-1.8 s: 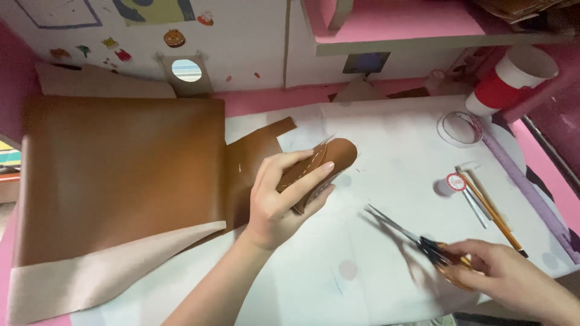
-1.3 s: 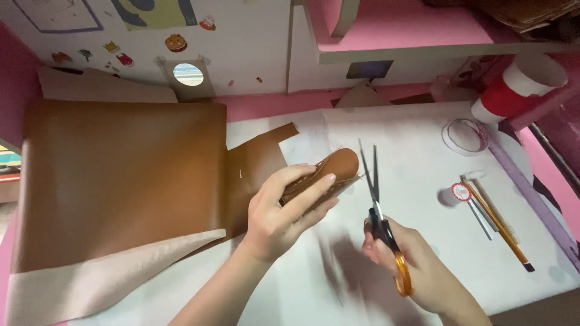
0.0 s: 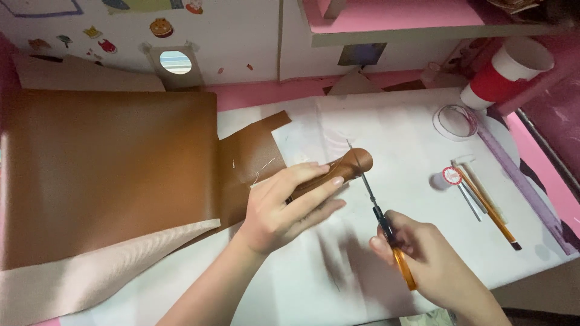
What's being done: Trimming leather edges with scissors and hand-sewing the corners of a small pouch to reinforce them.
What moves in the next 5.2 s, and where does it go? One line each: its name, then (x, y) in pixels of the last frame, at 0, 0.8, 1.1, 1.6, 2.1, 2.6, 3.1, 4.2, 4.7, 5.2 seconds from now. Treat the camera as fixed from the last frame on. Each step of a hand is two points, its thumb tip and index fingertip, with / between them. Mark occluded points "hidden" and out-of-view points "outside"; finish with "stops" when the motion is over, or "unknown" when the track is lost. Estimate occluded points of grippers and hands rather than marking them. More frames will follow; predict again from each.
brown stitched leather pouch: (332, 175) (341, 196) (332, 176) (321, 163) (328, 164) (332, 201) (322, 181) (336, 189) (343, 198) (344, 199)
orange-handled scissors: (379, 212) (387, 211) (445, 186) (413, 159) (424, 170) (400, 154) (451, 183) (415, 198) (409, 209) (393, 218)
left hand: (340, 196)/(336, 180) (347, 208)/(344, 174) (311, 172)/(303, 132) (286, 144)/(286, 137) (284, 153)/(308, 144) (334, 201)/(320, 140) (324, 173)/(307, 145) (347, 220)/(332, 144) (351, 234)/(340, 151) (351, 231)/(338, 152)
right hand: (372, 240)/(386, 252) (381, 232)/(395, 256) (397, 200)/(409, 205) (350, 161)/(370, 156) (366, 164)/(388, 162) (358, 153)/(361, 159) (383, 175)/(403, 179) (407, 238)/(449, 225) (405, 247)/(439, 237) (386, 247)/(409, 255)

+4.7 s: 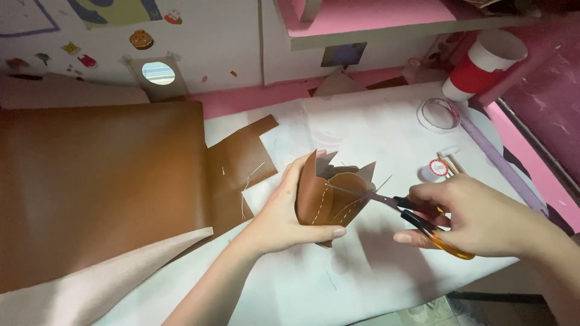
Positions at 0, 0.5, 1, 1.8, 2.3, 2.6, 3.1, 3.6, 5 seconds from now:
brown stitched leather pouch: (332, 197) (333, 199) (332, 204) (328, 220) (326, 225) (325, 226) (325, 227) (328, 221) (339, 213)
orange-handled scissors: (399, 204) (384, 214) (385, 218) (395, 232) (400, 237) (399, 238) (390, 235) (393, 234) (421, 200)
left hand: (342, 233)/(326, 151) (341, 230)/(325, 152) (335, 232)/(325, 163) (320, 252)/(332, 167) (313, 255)/(335, 168) (311, 257)/(336, 171) (310, 255)/(338, 170) (316, 252)/(337, 160) (350, 232)/(332, 161)
right hand: (397, 242)/(430, 230) (379, 244)/(403, 250) (383, 249)/(410, 256) (398, 268)/(437, 258) (408, 278)/(442, 259) (428, 264)/(443, 267) (398, 282)/(430, 262) (393, 278)/(425, 261) (368, 206)/(403, 206)

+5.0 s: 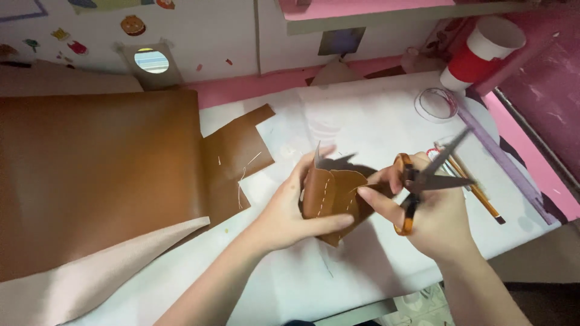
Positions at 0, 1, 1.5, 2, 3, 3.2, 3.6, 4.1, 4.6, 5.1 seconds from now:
brown stitched leather pouch: (335, 199) (360, 181) (344, 179) (344, 178) (346, 173) (346, 174) (346, 179) (347, 231) (343, 213) (347, 221)
orange-handled scissors: (418, 186) (442, 181) (426, 190) (421, 205) (421, 191) (420, 192) (419, 189) (400, 180) (442, 161) (437, 161)
left hand: (346, 217)/(329, 148) (332, 185)/(327, 171) (335, 173)/(315, 155) (320, 172)/(321, 157) (331, 183)/(325, 168) (331, 183)/(325, 176) (332, 186)/(326, 180) (333, 252)/(343, 169) (337, 200)/(338, 194) (354, 206)/(351, 200)
right hand: (365, 193)/(399, 192) (379, 189)/(407, 179) (368, 186)/(396, 183) (363, 194)/(392, 192) (369, 185)/(395, 185) (370, 185)/(395, 184) (369, 185)/(392, 186) (366, 205)/(374, 214) (388, 180)/(393, 176) (367, 194)/(388, 187)

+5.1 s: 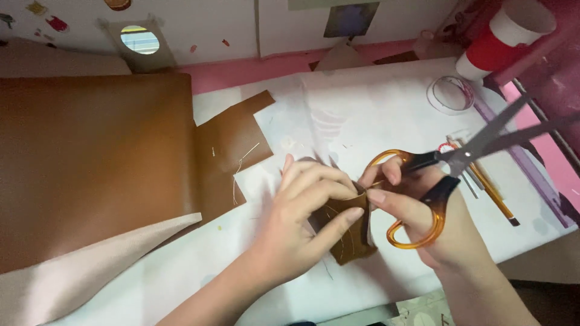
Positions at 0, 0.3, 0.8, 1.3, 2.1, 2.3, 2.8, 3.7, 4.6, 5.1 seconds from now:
brown stitched leather pouch: (347, 226) (341, 221) (346, 221) (334, 226) (331, 236) (333, 239) (337, 243) (325, 255) (331, 264) (340, 253)
orange-handled scissors: (455, 162) (463, 158) (453, 189) (452, 158) (387, 221) (383, 221) (384, 223) (405, 236) (436, 206) (458, 198)
left hand: (356, 211)/(353, 204) (344, 199)/(347, 193) (354, 210)/(353, 211) (342, 201)/(338, 203) (331, 198)/(337, 195) (337, 201)/(343, 198) (344, 206)/(346, 200) (347, 223)/(353, 215) (361, 242)/(364, 229) (361, 227)/(362, 198)
right hand: (372, 196)/(396, 190) (388, 199)/(404, 191) (367, 212)/(403, 206) (377, 206)/(400, 196) (372, 274)/(404, 241) (373, 273)/(404, 243) (372, 269)/(411, 253) (406, 285)/(430, 263) (431, 249)/(450, 247) (371, 230)/(403, 216)

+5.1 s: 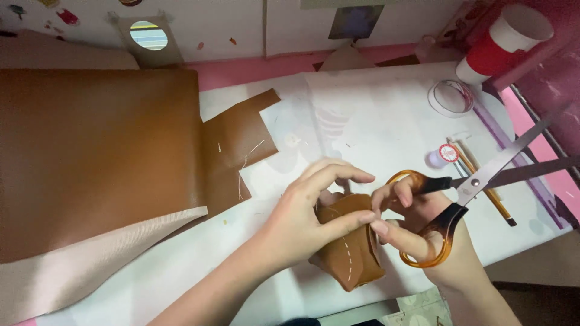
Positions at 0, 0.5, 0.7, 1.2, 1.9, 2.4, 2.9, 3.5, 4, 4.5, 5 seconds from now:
brown stitched leather pouch: (348, 243) (352, 230) (368, 191) (365, 193) (367, 191) (364, 187) (362, 185) (357, 180) stops
orange-handled scissors: (463, 191) (475, 196) (513, 203) (500, 216) (416, 212) (405, 212) (401, 214) (407, 214) (407, 216) (408, 215) (412, 215)
left hand: (370, 216)/(370, 190) (368, 227)/(354, 176) (374, 223)/(362, 153) (375, 215)/(375, 171) (351, 185)/(362, 152) (347, 181)/(356, 147) (347, 182)/(356, 148) (349, 186)/(359, 152) (351, 186)/(361, 151) (354, 190)/(364, 158) (361, 196)/(362, 156)
right hand: (377, 222)/(409, 208) (382, 221)/(416, 211) (397, 208)/(436, 203) (392, 216)/(425, 209) (391, 237)/(433, 241) (380, 235)/(418, 242) (378, 234)/(413, 248) (389, 240)/(439, 251) (392, 247)/(442, 258) (397, 249)/(433, 255) (390, 248)/(440, 253)

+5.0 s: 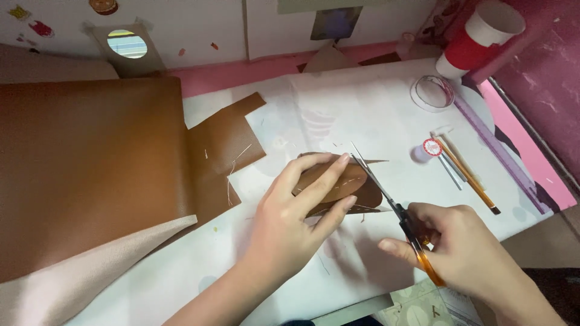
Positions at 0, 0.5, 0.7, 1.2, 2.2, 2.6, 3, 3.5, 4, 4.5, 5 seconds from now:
brown stitched leather pouch: (343, 185) (341, 187) (341, 187) (339, 186) (339, 178) (326, 171) (331, 175) (317, 164) (317, 159) stops
orange-handled scissors: (400, 212) (397, 213) (397, 213) (411, 213) (418, 144) (398, 108) (364, 116) stops
left hand: (347, 198)/(345, 158) (344, 196)/(342, 162) (345, 196)/(343, 162) (344, 197)/(344, 162) (349, 210)/(310, 126) (316, 183)/(310, 168) (312, 178)/(313, 160) (278, 144)/(301, 144) (274, 143)/(273, 139) (272, 143)/(278, 142) (264, 139)/(285, 150)
right hand: (380, 246)/(429, 247) (381, 246)/(431, 247) (382, 248)/(430, 248) (398, 251)/(453, 243) (351, 177)/(371, 153) (362, 120)/(377, 121) (377, 136)/(382, 122) (332, 149)/(328, 142) (339, 150)/(344, 151) (339, 148)/(347, 144) (337, 142)/(347, 145)

